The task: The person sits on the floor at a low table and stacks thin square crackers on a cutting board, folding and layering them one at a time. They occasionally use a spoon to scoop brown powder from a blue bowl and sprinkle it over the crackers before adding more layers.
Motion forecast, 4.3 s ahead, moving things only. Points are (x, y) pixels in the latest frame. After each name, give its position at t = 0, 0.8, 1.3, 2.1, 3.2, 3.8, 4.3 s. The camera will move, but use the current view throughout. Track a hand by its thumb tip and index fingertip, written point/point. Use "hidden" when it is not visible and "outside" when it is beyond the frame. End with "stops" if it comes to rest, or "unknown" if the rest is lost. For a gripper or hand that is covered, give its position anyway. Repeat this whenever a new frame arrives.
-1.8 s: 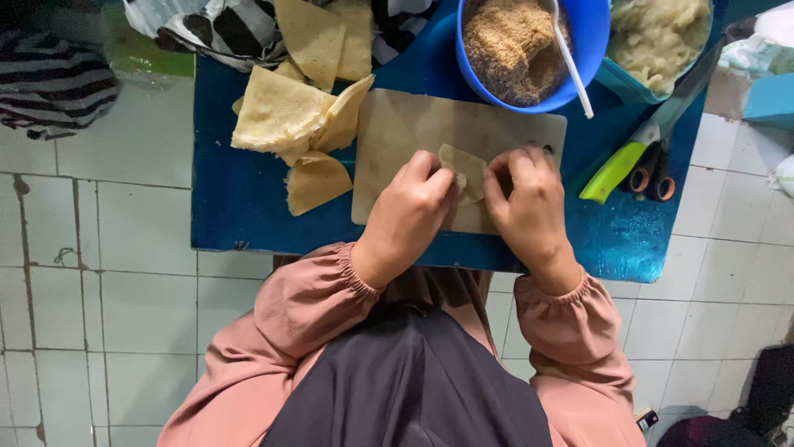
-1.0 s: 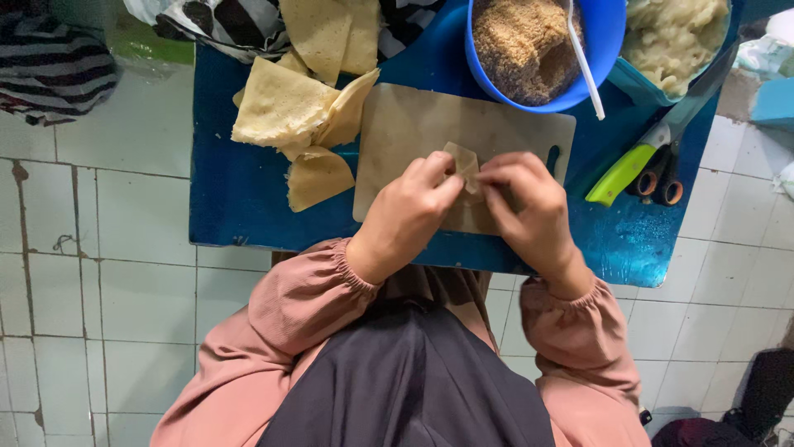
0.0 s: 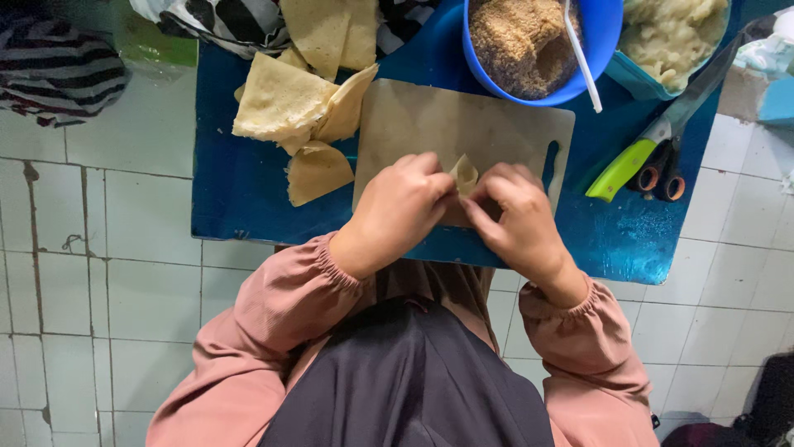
small filled pastry wrapper roll: (463, 175) (460, 172) (460, 166) (456, 168) (462, 159) outside hidden
thin pastry wrapper sheet: (318, 173) (318, 173) (318, 173) (318, 173) (318, 173) (318, 173) (329, 146)
left hand: (447, 199)/(443, 193) (440, 192)/(437, 187) (449, 200)/(463, 181) (446, 213)/(474, 179) (401, 189)/(403, 131) (257, 160)/(244, 139) (334, 166)/(314, 156)
right hand: (467, 200)/(478, 198) (473, 194)/(478, 188) (463, 201)/(472, 186) (468, 206)/(469, 186) (474, 170)/(473, 155) outside (397, 172)/(394, 162)

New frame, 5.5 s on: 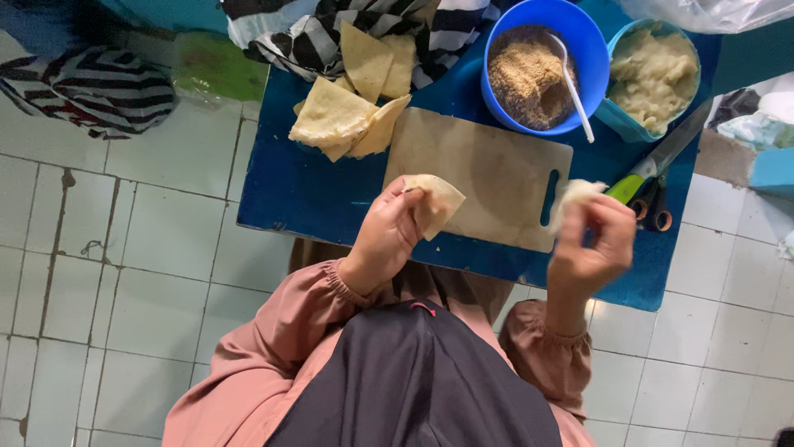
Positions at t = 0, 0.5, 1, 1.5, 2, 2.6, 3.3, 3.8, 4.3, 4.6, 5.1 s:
thin pastry wrapper sheet: (435, 202) (444, 179) (450, 151) (449, 140) stops
thin pastry wrapper sheet: (577, 201) (554, 186) (554, 186) (500, 189) (488, 213) (444, 190) (445, 172) (448, 160) stops
thin pastry wrapper sheet: hidden hidden hidden hidden hidden (536, 180) (536, 180) (536, 180) (504, 198) (486, 207) (497, 201)
left hand: (417, 190)/(430, 184) (441, 180)/(435, 172) (428, 149)/(424, 132) (488, 210)/(495, 190) (477, 211)/(486, 190) (439, 177)/(438, 170) (436, 172)/(428, 143) (433, 168)/(430, 132) (462, 198)/(465, 178) (474, 215)/(479, 199) (405, 188)/(422, 180)
right hand: (574, 205)/(577, 201) (465, 190)/(470, 187) (467, 160)/(483, 138) (520, 204)/(519, 207) (504, 215)/(506, 205) (492, 207)/(505, 185) (471, 175)/(473, 170) (468, 170)/(471, 166) (521, 200)/(524, 198) (495, 217)/(501, 205) (498, 209)/(495, 204)

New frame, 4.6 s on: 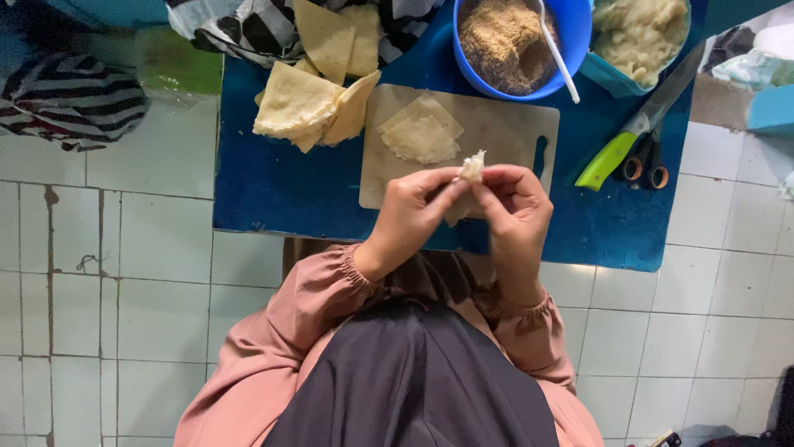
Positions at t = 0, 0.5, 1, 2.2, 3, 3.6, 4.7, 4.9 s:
thin pastry wrapper sheet: (470, 178) (479, 170) (436, 186) hidden (419, 141) stops
thin pastry wrapper sheet: hidden (393, 185) (398, 176) (397, 163) (430, 167) (412, 162) stops
thin pastry wrapper sheet: hidden hidden hidden hidden hidden (282, 103) (349, 122) (379, 146)
left hand: (461, 188)/(465, 170) (384, 166)/(402, 156) (418, 178)/(417, 169) (398, 155)/(408, 148) (414, 169)/(408, 165) (297, 132)/(281, 138) (335, 155)/(360, 98) (363, 173)/(395, 121)
right hand: (483, 187)/(489, 174) (484, 179)/(481, 174) (454, 172)/(454, 166) (418, 176)/(416, 165) (440, 171)/(453, 138) (312, 122)/(317, 105) (371, 145)/(375, 136) (390, 165)/(392, 162)

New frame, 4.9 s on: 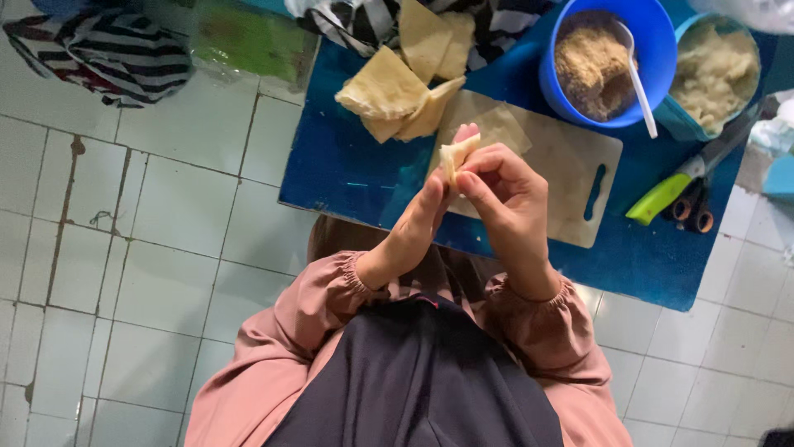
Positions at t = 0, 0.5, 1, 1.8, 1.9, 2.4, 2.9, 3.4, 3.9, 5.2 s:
thin pastry wrapper sheet: (455, 156) (479, 186) (478, 192) (473, 224) (478, 223) (476, 195) (480, 192) (483, 189) stops
thin pastry wrapper sheet: hidden hidden (436, 163) (440, 206) (447, 211) (421, 157) (472, 191) (469, 198) (465, 207) (480, 201)
left hand: (437, 179)/(469, 135) (433, 173)/(463, 147) (424, 172)/(432, 155) (461, 218)/(456, 206) (459, 221)/(457, 204) (432, 174)/(431, 154) (458, 211)/(479, 171) (428, 177)/(465, 165) (460, 207)/(463, 173) (455, 212)/(448, 196)
right hand: (461, 176)/(463, 173) (522, 175)/(508, 174) (497, 185)/(493, 176) (484, 224)/(484, 214) (493, 216)/(496, 213) (488, 195)/(500, 190) (475, 203)/(471, 200) (506, 213)/(509, 208) (605, 207)/(617, 209) (512, 209)/(527, 209)

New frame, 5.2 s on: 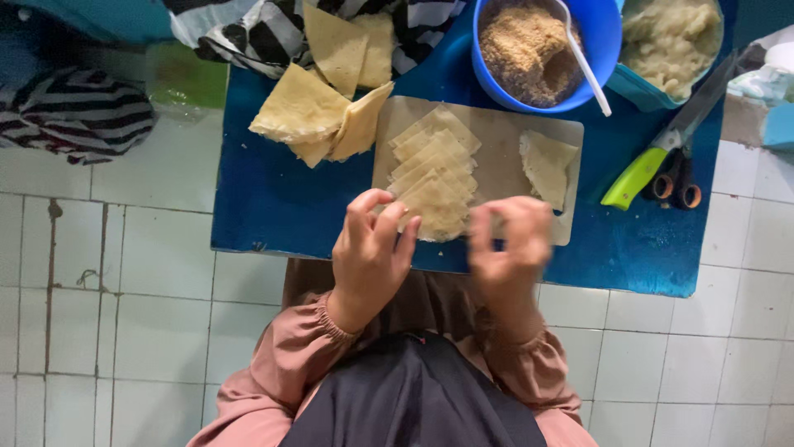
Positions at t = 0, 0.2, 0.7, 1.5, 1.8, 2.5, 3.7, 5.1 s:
thin pastry wrapper sheet: (548, 166) (547, 157) (492, 233) (429, 257) (427, 250) (430, 221) stops
thin pastry wrapper sheet: hidden hidden hidden (397, 252) (391, 252) (356, 240) (423, 241) (430, 248)
left hand: (416, 220)/(402, 204) (425, 234)/(414, 223) (470, 244)/(476, 231) (419, 253)/(409, 253) (424, 256)/(406, 249) (384, 252)/(358, 244) (412, 241)/(410, 222) (391, 225)/(385, 200)
right hand: (475, 208)/(490, 205) (536, 183)/(543, 181) (510, 243)/(503, 238) (457, 262)/(457, 243) (457, 260)/(461, 253) (452, 228)/(463, 220) (441, 232)/(446, 219) (641, 113)/(659, 93)

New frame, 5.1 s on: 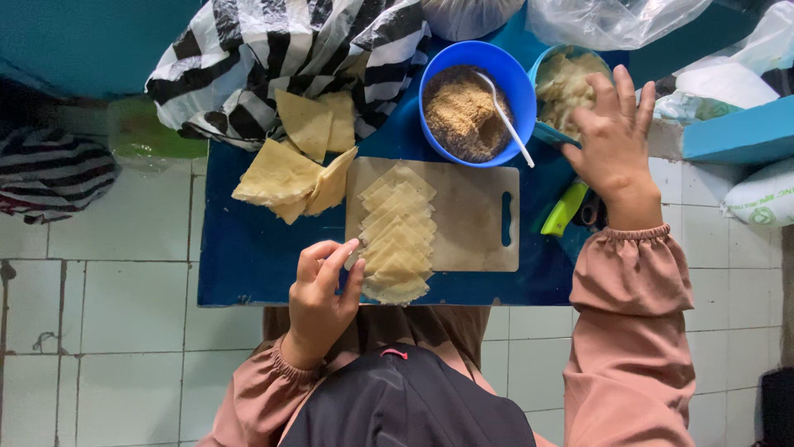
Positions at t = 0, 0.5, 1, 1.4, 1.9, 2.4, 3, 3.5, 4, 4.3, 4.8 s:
left hand: (361, 262)/(354, 241) (367, 257)/(359, 241) (376, 288)/(387, 262) (377, 288)/(386, 263) (387, 262)/(394, 237) (392, 264)/(386, 224) (394, 264)/(383, 220) (393, 265)/(390, 205) stops
right hand: (563, 149)/(574, 133) (577, 147)/(600, 134) (455, 266)/(399, 251) (448, 253)/(413, 234) (440, 250)/(413, 229) (457, 246)/(423, 232) (443, 247)/(406, 229) (439, 234)/(410, 205) (450, 209)/(415, 182) (452, 212)/(407, 180) (460, 196)/(433, 168)

